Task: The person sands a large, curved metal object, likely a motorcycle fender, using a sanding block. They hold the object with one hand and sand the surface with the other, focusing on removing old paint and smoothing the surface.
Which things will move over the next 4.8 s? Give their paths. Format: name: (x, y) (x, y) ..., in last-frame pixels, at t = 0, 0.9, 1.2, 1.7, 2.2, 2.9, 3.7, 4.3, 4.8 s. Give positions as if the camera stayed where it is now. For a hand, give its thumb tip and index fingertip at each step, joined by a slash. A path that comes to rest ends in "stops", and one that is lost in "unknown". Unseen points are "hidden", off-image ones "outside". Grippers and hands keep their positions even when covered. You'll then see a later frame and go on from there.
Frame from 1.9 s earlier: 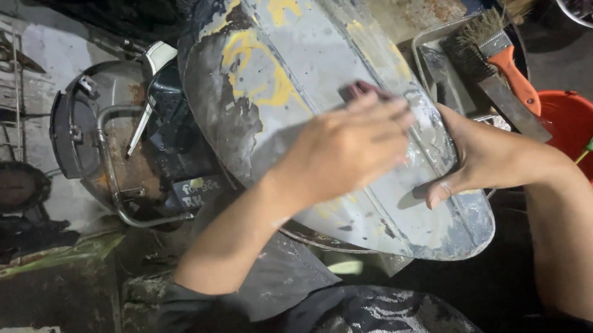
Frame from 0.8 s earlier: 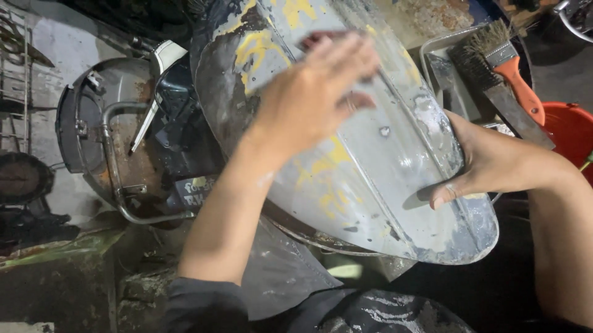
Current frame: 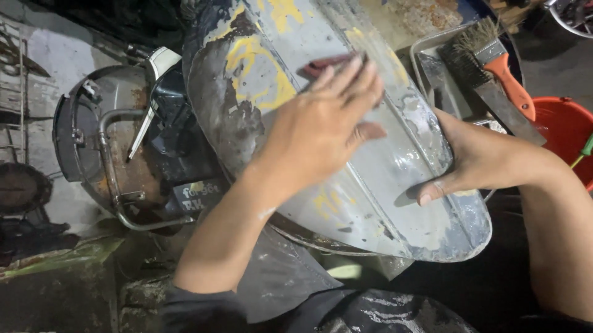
folded reddish-brown sandpaper: (337, 68) (367, 88) (367, 88) (367, 87) (366, 88) (367, 88) (354, 87) (324, 58) (323, 57)
left hand: (391, 132)/(389, 82) (398, 161)/(406, 119) (399, 162)/(406, 120) (398, 164)/(407, 121) (396, 164)/(406, 121) (395, 166)/(405, 122) (389, 145)/(401, 117) (358, 102)/(362, 74) (357, 104)/(363, 76)
right hand: (423, 202)/(405, 106) (458, 202)/(437, 147) (445, 203)/(437, 136) (455, 196)/(446, 132) (451, 199)/(428, 133) (438, 214)/(417, 199) (437, 214)/(406, 180) (434, 214)/(405, 184) (427, 208)/(410, 110)

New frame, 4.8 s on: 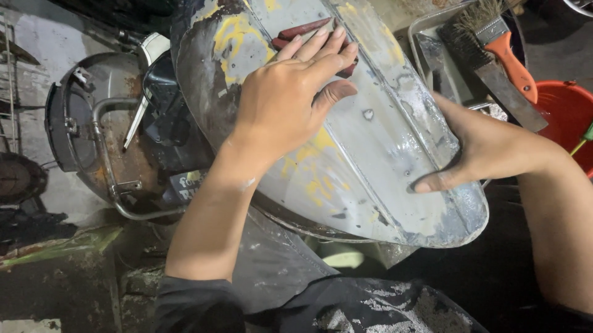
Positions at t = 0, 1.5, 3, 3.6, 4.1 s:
folded reddish-brown sandpaper: (313, 35) (388, 149) (347, 133) (380, 170) (388, 175)
left hand: (349, 85)/(356, 55) (402, 189)/(414, 188) (368, 166)/(376, 168) (394, 204)/(392, 211) (404, 246)/(406, 210)
right hand: (422, 193)/(406, 92) (446, 98)/(452, 132) (433, 107)/(441, 139) (427, 111)/(444, 140) (460, 104)/(463, 120)

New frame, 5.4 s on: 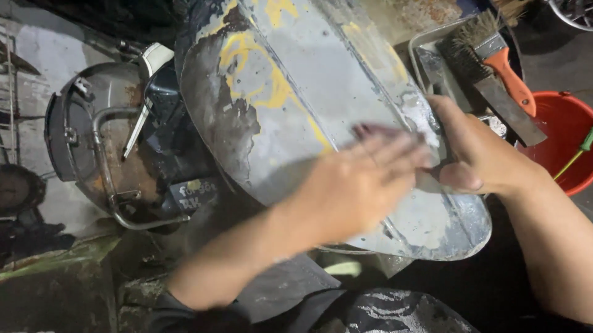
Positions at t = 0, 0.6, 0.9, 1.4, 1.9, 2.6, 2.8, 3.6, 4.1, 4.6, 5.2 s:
folded reddish-brown sandpaper: (385, 135) (366, 108) (399, 162) (416, 189) (420, 170) (370, 128) (367, 136) (373, 141) (384, 172) (418, 215) (389, 181)
gray metal fender with yellow patches: (331, 113) (331, 112) (332, 114) (332, 113) (332, 114) (334, 117) (331, 116) (333, 129) (334, 126) (331, 118) (330, 120)
left hand: (404, 179)/(411, 160) (394, 166)/(414, 151) (409, 205)/(423, 206) (431, 250)/(446, 223) (451, 240)/(460, 202) (404, 166)/(406, 151) (399, 167)/(404, 156) (406, 174)/(410, 160) (429, 203)/(432, 196) (457, 247)/(459, 234) (433, 223)/(438, 212)
right hand: (435, 173)/(413, 107) (488, 139)/(403, 100) (483, 141)/(409, 101) (480, 139)/(411, 99) (498, 130)/(405, 108) (448, 236)/(445, 125) (461, 251)/(443, 133) (425, 258)/(469, 144) (457, 184)/(463, 132) (457, 150)/(453, 176) (454, 154)/(457, 180)

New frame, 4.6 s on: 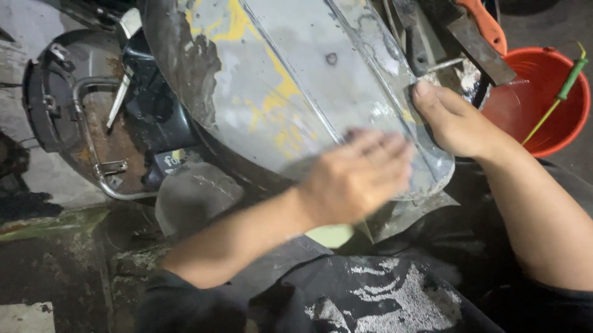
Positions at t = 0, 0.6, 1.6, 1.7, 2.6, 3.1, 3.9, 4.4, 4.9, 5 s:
folded reddish-brown sandpaper: (372, 141) (345, 110) (349, 120) (359, 131) (352, 119) (366, 138) (381, 162) (349, 131) (372, 156) (349, 127)
left hand: (408, 168)/(411, 157) (387, 149)/(392, 137) (392, 161)/(397, 155) (394, 167)/(397, 157) (395, 159)/(397, 152) (402, 170)/(406, 168) (410, 185)/(410, 177) (383, 172)/(387, 170) (393, 191)/(398, 190) (383, 169)/(389, 163)
right hand: (419, 85)/(418, 116) (415, 88)/(421, 120) (412, 88)/(435, 120) (410, 87)/(430, 119) (401, 93)/(436, 120) stops

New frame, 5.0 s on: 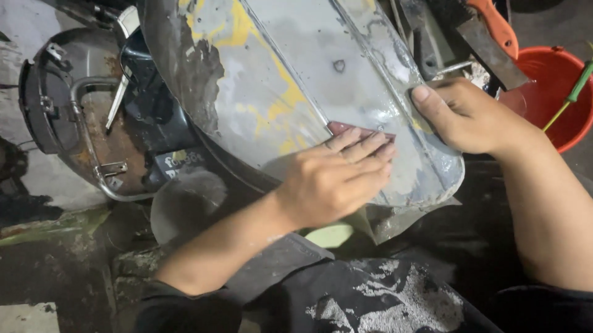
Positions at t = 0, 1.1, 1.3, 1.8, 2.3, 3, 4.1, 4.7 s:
folded reddish-brown sandpaper: (360, 134) (396, 169) (346, 102) (395, 155) (345, 94) (388, 141) (383, 121) (382, 130)
left hand: (395, 178)/(401, 171) (417, 195)/(425, 189) (389, 150)/(395, 133) (415, 184)/(425, 180) (384, 131)/(393, 124) (408, 163)/(417, 166) (411, 165)/(419, 163) (416, 164)/(424, 150)
right hand: (417, 95)/(450, 122) (421, 92)/(445, 125) (420, 92)/(445, 123) (420, 93)/(442, 127) (438, 193)/(397, 140) (444, 194)/(402, 173) (437, 192)/(401, 175) (432, 192)/(403, 161)

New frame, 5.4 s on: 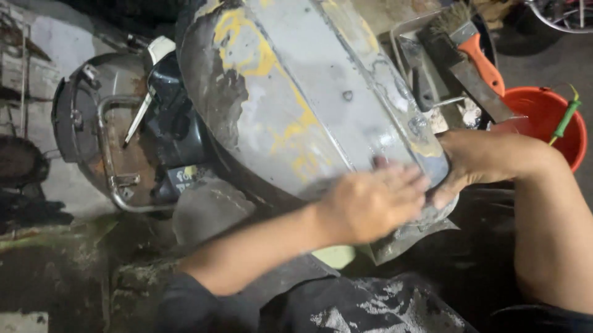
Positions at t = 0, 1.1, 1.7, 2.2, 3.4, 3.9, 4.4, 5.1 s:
folded reddish-brown sandpaper: (394, 167) (337, 102) (344, 110) (388, 160) (398, 159) (428, 180) (398, 128) (388, 110)
left hand: (418, 193)/(420, 184) (381, 118)/(381, 102) (380, 143)/(386, 135) (398, 182)/(410, 170) (437, 204)/(442, 190) (453, 213)/(457, 197) (434, 176)/(442, 163) (415, 136)/(424, 130)
right hand: (436, 212)/(409, 182) (433, 204)/(449, 169) (431, 201)/(460, 157) (457, 199)/(447, 181) (461, 210)/(442, 185) (465, 212)/(432, 184) (458, 213)/(419, 170) (461, 214)/(428, 185)

